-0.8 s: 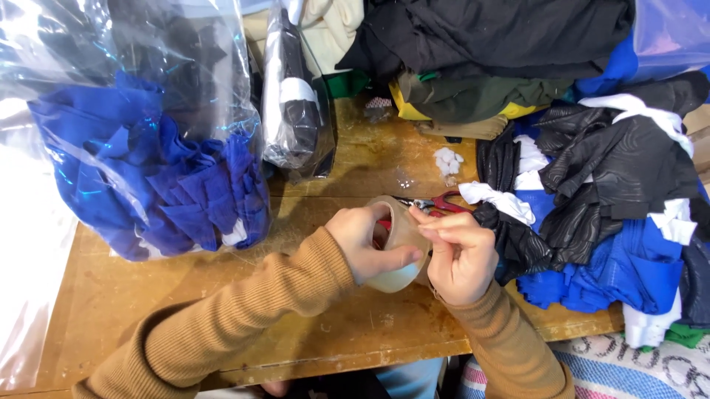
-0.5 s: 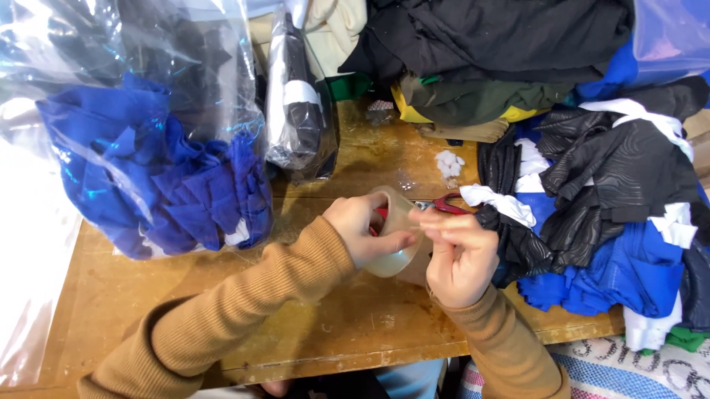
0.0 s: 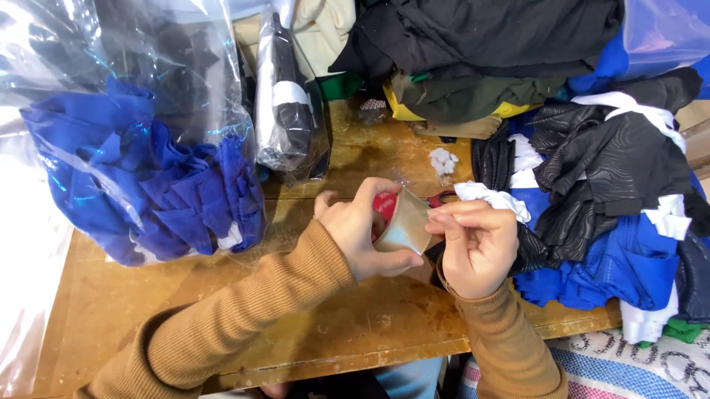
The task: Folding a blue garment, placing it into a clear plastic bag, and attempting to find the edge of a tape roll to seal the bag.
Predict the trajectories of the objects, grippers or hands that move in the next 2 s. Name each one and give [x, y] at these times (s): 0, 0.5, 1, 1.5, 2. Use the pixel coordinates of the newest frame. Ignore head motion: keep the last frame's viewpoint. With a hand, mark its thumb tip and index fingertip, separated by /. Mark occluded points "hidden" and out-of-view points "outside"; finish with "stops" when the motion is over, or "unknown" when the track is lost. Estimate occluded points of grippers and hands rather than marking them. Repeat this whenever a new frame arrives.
clear packing tape roll: [399, 225] [408, 225] [391, 237] stops
left hand: [414, 265]/[394, 195] [384, 215]/[376, 135] [338, 203]/[359, 132] [332, 215]/[375, 163] [402, 248]/[384, 187]
right hand: [442, 211]/[458, 219] [458, 203]/[476, 214] [435, 216]/[449, 222] [422, 218]/[436, 223] [425, 215]/[440, 220]

